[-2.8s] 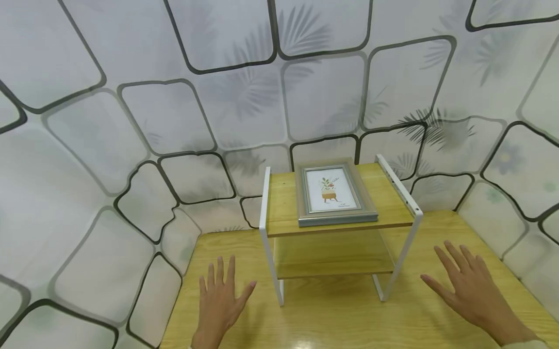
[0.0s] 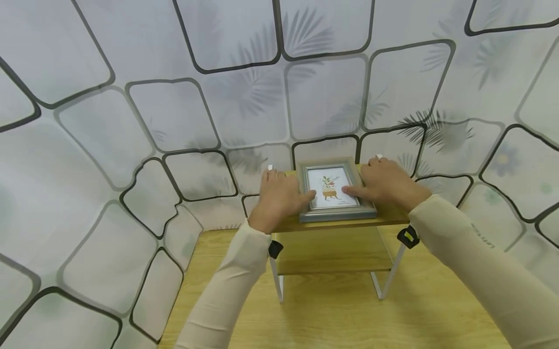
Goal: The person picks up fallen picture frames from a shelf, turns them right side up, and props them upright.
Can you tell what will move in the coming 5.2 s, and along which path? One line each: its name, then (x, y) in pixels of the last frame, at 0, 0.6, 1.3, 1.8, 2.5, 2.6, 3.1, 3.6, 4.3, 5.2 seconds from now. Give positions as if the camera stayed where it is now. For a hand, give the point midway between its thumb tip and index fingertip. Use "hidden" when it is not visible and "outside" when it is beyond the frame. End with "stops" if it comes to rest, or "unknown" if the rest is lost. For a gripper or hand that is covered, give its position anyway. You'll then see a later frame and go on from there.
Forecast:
silver picture frame with potted plant print: (332, 188) (332, 189) (332, 186) (330, 178) (330, 170) (330, 169) (330, 161) (329, 153) stops
left hand: (305, 197) (306, 199) (304, 195) (304, 191) (306, 183) (304, 178) (299, 165) stops
right hand: (356, 190) (355, 191) (353, 188) (352, 178) (354, 166) (355, 165) (357, 155) (360, 152) (360, 150) (361, 134)

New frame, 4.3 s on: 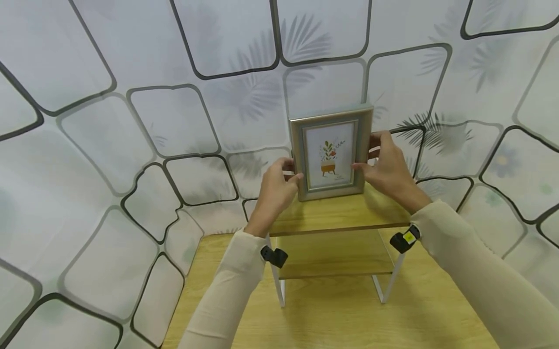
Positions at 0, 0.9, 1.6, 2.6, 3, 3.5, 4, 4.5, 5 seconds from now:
silver picture frame with potted plant print: (330, 153) (331, 153) (331, 153) (331, 155) (331, 155) (332, 155) (328, 155) (330, 158) (339, 160)
left hand: (299, 168) (299, 167) (299, 167) (302, 173) (304, 177) (308, 179) (318, 182) (328, 183) (337, 184)
right hand: (359, 153) (359, 137) (306, 117) (300, 125) (302, 128) (305, 127) (307, 125) (314, 125) (325, 124)

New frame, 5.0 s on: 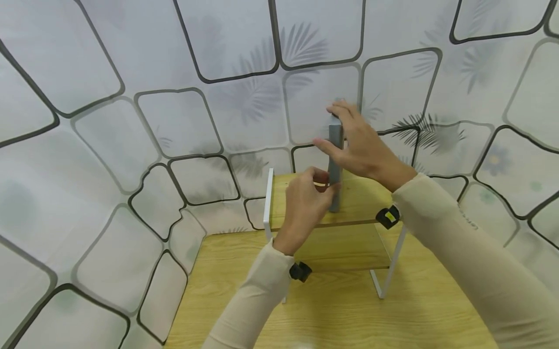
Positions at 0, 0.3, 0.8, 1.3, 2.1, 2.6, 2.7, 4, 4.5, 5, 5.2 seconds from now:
silver picture frame with potted plant print: (335, 158) (341, 158) (344, 157) (343, 157) (340, 158) (335, 158) (334, 158) (322, 163) (322, 163) (320, 158) (319, 159)
left hand: (334, 181) (341, 181) (334, 182) (339, 188) (326, 186) (315, 186) (312, 186) (299, 191) (298, 186) (319, 171) (325, 175)
right hand: (322, 125) (329, 122) (334, 120) (332, 120) (326, 122) (316, 124) (313, 125) (292, 134) (295, 125) (304, 107) (301, 107)

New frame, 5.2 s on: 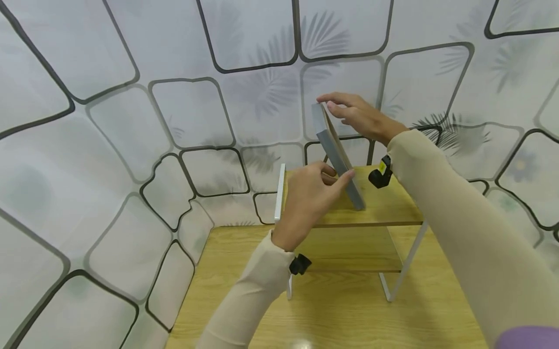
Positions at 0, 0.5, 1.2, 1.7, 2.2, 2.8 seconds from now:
left hand: (344, 175) (347, 180) (343, 179) (338, 180) (331, 178) (321, 170)
right hand: (321, 102) (317, 105) (324, 105) (333, 106) (343, 105) (357, 106)

